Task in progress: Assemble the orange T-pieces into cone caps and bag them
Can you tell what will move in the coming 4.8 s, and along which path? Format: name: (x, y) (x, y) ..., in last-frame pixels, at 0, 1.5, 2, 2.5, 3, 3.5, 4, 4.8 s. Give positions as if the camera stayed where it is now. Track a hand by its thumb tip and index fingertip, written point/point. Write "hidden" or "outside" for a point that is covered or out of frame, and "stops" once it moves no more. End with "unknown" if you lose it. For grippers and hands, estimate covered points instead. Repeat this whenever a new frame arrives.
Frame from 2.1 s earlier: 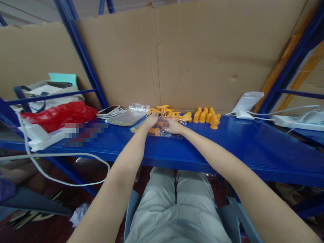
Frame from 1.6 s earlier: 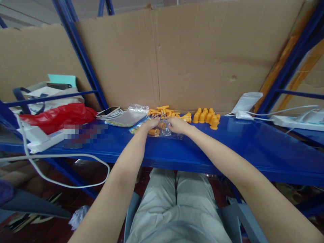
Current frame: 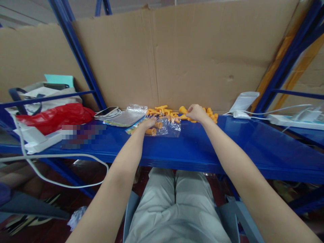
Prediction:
orange cone cap with T-piece: (184, 111) (165, 119) (165, 121) (168, 124) hidden hidden hidden hidden
right hand: (186, 116)/(187, 113) (174, 122)/(171, 121) (174, 122)/(171, 121) (174, 127)/(170, 126) (171, 128)/(168, 127) (170, 127)/(166, 125) (165, 130)/(166, 120) (166, 129)/(164, 130)

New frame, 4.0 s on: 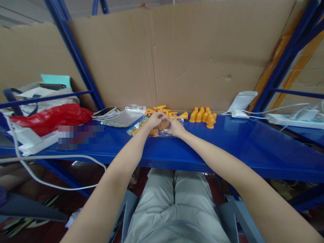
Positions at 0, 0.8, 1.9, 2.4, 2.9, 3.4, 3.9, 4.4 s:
orange cone cap with T-piece: (184, 116) (184, 116) hidden hidden (174, 120) (181, 120) (182, 121) (184, 117)
orange T-piece: hidden hidden hidden hidden hidden (180, 124) (180, 124) (189, 131)
left hand: (165, 117)/(165, 119) (159, 114)/(160, 112) (161, 117)/(159, 114) stops
right hand: (163, 130)/(164, 120) (165, 129)/(163, 130) (172, 119)/(171, 123) (177, 120)/(174, 117) (179, 121)/(173, 121) (185, 116)/(181, 120) (186, 124)/(180, 126) (183, 127)/(186, 126)

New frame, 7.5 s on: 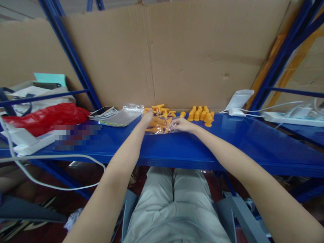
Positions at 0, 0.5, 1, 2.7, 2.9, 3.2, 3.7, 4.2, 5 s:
right hand: (171, 129)/(170, 129) (171, 128)/(167, 126) (168, 133)/(165, 129) (164, 135)/(166, 128) (164, 132)/(165, 127) (170, 125)/(165, 127) (180, 122)/(176, 121) (176, 120)/(178, 125) (189, 121)/(190, 119)

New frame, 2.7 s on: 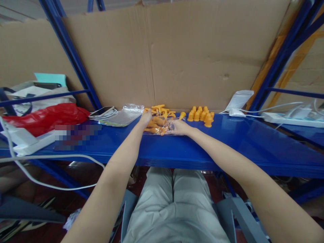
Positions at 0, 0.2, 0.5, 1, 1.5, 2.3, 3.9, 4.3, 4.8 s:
orange cone cap with T-piece: (182, 115) (182, 115) (182, 115) (182, 115) (180, 116) (181, 114) (170, 124) hidden hidden
right hand: (164, 135)/(165, 128) (164, 132)/(165, 127) (170, 126)/(165, 128) (180, 122)/(176, 121) (176, 120)/(178, 125) (189, 121)/(190, 119) (175, 127)/(172, 127) (178, 126)/(177, 128) (177, 126)/(176, 128)

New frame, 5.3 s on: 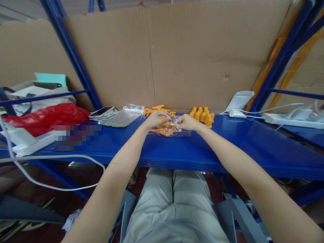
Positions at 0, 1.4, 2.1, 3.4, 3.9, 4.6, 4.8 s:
clear plastic bag of orange parts: (165, 128) (163, 128) (164, 126) (171, 131) stops

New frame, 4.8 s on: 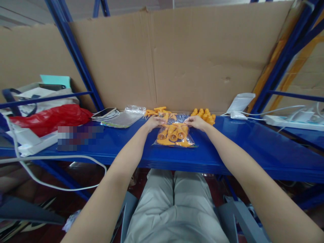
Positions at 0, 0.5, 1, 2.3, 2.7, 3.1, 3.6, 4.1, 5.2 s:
clear plastic bag of orange parts: (174, 132) (175, 135) (176, 133) (178, 133) (178, 133) (178, 134) (179, 136) (180, 136) (180, 129)
left hand: (166, 124)/(165, 121) (166, 126)/(164, 122) (162, 125)/(164, 124) (160, 126)/(163, 127) (168, 123)/(165, 127) (172, 125)/(176, 125) (178, 128)/(180, 126) (179, 127)/(180, 124) (180, 121)/(180, 122)
right hand: (184, 123)/(184, 124) (182, 122)/(182, 122) (187, 122)/(185, 123) (191, 121)/(184, 123) (184, 122)/(183, 124) (182, 125)/(173, 127) (184, 124)/(174, 127) (183, 124)/(175, 126) (184, 121)/(178, 120)

